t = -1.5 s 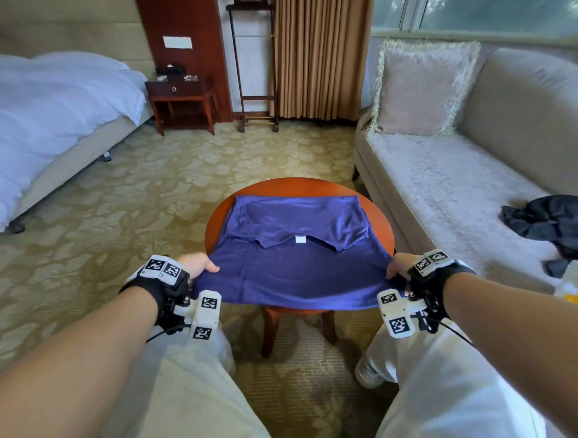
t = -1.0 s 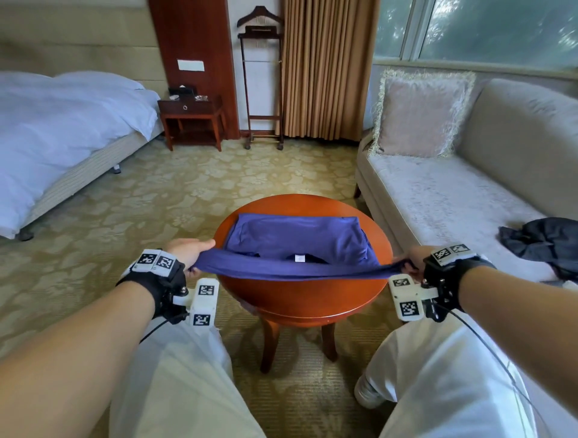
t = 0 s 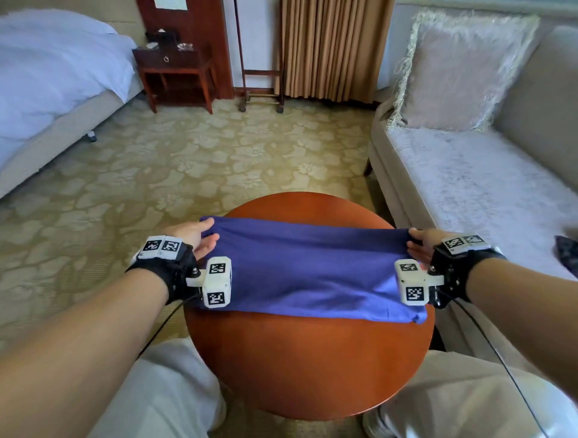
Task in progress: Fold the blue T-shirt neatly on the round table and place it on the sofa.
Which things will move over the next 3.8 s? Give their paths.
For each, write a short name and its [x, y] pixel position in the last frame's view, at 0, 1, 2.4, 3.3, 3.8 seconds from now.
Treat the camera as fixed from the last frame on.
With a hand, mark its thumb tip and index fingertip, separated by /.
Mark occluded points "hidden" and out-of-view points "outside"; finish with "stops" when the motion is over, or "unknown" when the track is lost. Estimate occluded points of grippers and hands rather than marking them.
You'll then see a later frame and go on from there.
blue T-shirt: [312, 269] [297, 267] [292, 289] [322, 336] [328, 359]
left hand: [213, 218]/[208, 227] [230, 284]/[204, 277] [239, 333]/[219, 333] [283, 402]/[258, 383] [282, 378]/[277, 344]
right hand: [411, 229]/[410, 233] [340, 287]/[363, 281] [308, 299]/[344, 281] [372, 420]/[399, 437] [386, 434]/[393, 405]

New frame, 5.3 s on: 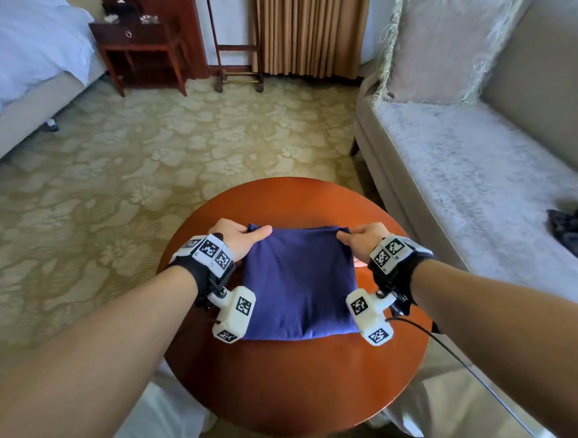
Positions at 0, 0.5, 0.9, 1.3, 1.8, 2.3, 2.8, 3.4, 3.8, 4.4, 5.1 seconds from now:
blue T-shirt: [300, 282] [298, 283] [297, 277] [298, 276] [302, 285] [301, 295] [308, 311] [312, 306] [311, 282] [304, 288] [324, 304]
left hand: [270, 227]/[245, 252] [269, 245]/[262, 248] [270, 232]/[252, 248] [262, 281]/[237, 273] [263, 328]/[239, 302] [267, 336]/[242, 329] [266, 342]/[254, 332] [258, 317]/[258, 308] [262, 270]/[253, 287] [265, 271]/[253, 280] [309, 305]/[269, 278]
right hand: [337, 233]/[343, 247] [335, 244]/[349, 246] [326, 238]/[346, 249] [329, 282]/[349, 283] [354, 320]/[371, 321] [342, 340]/[353, 325] [367, 332]/[372, 291] [369, 321]/[368, 311] [360, 273]/[360, 267] [343, 267]/[358, 280] [366, 310]/[380, 303]

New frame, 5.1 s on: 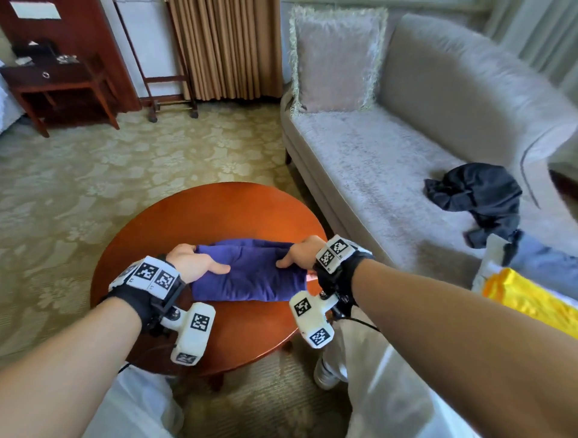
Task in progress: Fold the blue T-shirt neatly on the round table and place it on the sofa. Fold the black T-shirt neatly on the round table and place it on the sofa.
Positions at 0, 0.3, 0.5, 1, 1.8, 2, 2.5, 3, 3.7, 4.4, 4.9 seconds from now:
blue T-shirt: [250, 270] [358, 242] [461, 237] outside outside outside stops
black T-shirt: [479, 194] [479, 194] [479, 194] [479, 194] [479, 194] [479, 194] [479, 194] [471, 204] [438, 185] [344, 165] [267, 211]
left hand: [233, 269]/[202, 258] [347, 235]/[320, 215] [432, 219]/[410, 214] outside/[558, 261] [559, 261]/[534, 263] [513, 207]/[504, 220] [493, 182]/[493, 195] [486, 210]/[492, 232] [470, 166]/[483, 147] [388, 110]/[360, 102] outside
right hand: [274, 262]/[291, 259] [385, 247]/[397, 247] [498, 240]/[509, 241] outside outside outside [539, 201]/[537, 208] [493, 217]/[496, 219] [495, 149]/[492, 144] outside [197, 89]/[253, 35]

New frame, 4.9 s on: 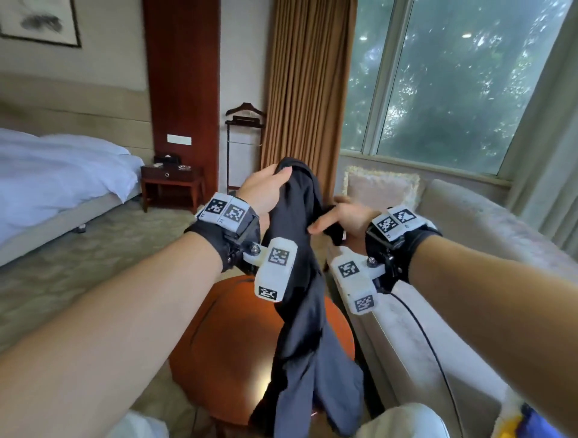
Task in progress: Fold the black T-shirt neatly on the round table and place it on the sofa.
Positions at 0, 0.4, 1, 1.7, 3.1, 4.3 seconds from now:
black T-shirt: [303, 303] [276, 301] [275, 268] [267, 291] [287, 302] [298, 284]
left hand: [295, 160]/[297, 166] [276, 166]/[276, 168] [270, 237]/[266, 241] [253, 219]/[253, 219] [277, 216]/[257, 209] [322, 250]/[311, 236]
right hand: [304, 237]/[322, 207] [293, 212]/[302, 214] [337, 224]/[351, 218] [297, 265]/[304, 267] [308, 251]/[310, 246] [348, 170]/[354, 186]

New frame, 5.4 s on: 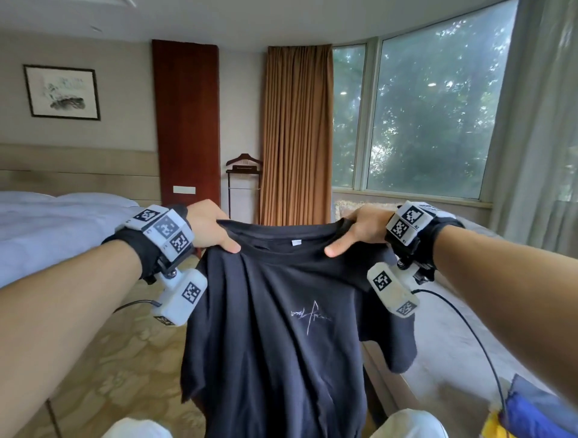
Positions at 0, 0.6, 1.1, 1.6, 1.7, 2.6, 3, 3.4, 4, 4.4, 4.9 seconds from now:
black T-shirt: [284, 325] [261, 335] [267, 362] [264, 349] [261, 348] [264, 364] [263, 365] [269, 358] [274, 360] [274, 368] [265, 368]
left hand: [237, 249]/[228, 244] [235, 239]/[207, 244] [231, 275]/[191, 274] [218, 291]/[203, 289] [221, 291]/[205, 292] [234, 313]/[217, 305] [309, 336]/[304, 331] [312, 351]/[318, 331] [332, 346]/[328, 322] [245, 318]/[233, 316] [180, 338]/[178, 344]
right hand: [322, 258]/[336, 242] [331, 241]/[336, 245] [324, 285]/[329, 286] [313, 282]/[319, 285] [309, 286]/[316, 292] [293, 306]/[310, 306] [324, 340]/[338, 342] [357, 315]/[358, 318] [350, 339]/[355, 344] [295, 311]/[301, 313] [204, 347]/[217, 327]

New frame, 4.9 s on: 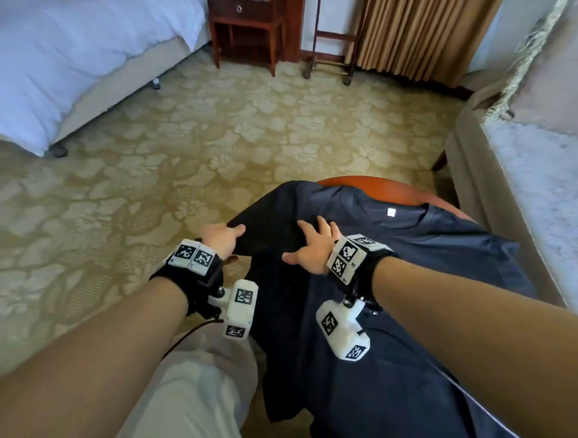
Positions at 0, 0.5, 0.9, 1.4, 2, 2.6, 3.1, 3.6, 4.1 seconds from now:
black T-shirt: [379, 316] [364, 315] [350, 295] [363, 289] [368, 302] [359, 306] [366, 308] [382, 307] [365, 297]
left hand: [244, 226]/[241, 232] [259, 237]/[256, 246] [258, 210]/[242, 209] [306, 203]/[270, 197] [273, 229]/[276, 254] [255, 224]/[255, 210] [305, 255]/[304, 242] [302, 218]/[308, 211] [293, 255]/[274, 246]
right hand: [282, 256]/[302, 218] [281, 274]/[297, 220] [328, 234]/[361, 209] [352, 244]/[378, 209] [278, 253]/[305, 209] [275, 258]/[301, 213] [362, 218]/[384, 202] [361, 223]/[382, 214] [306, 196]/[311, 200]

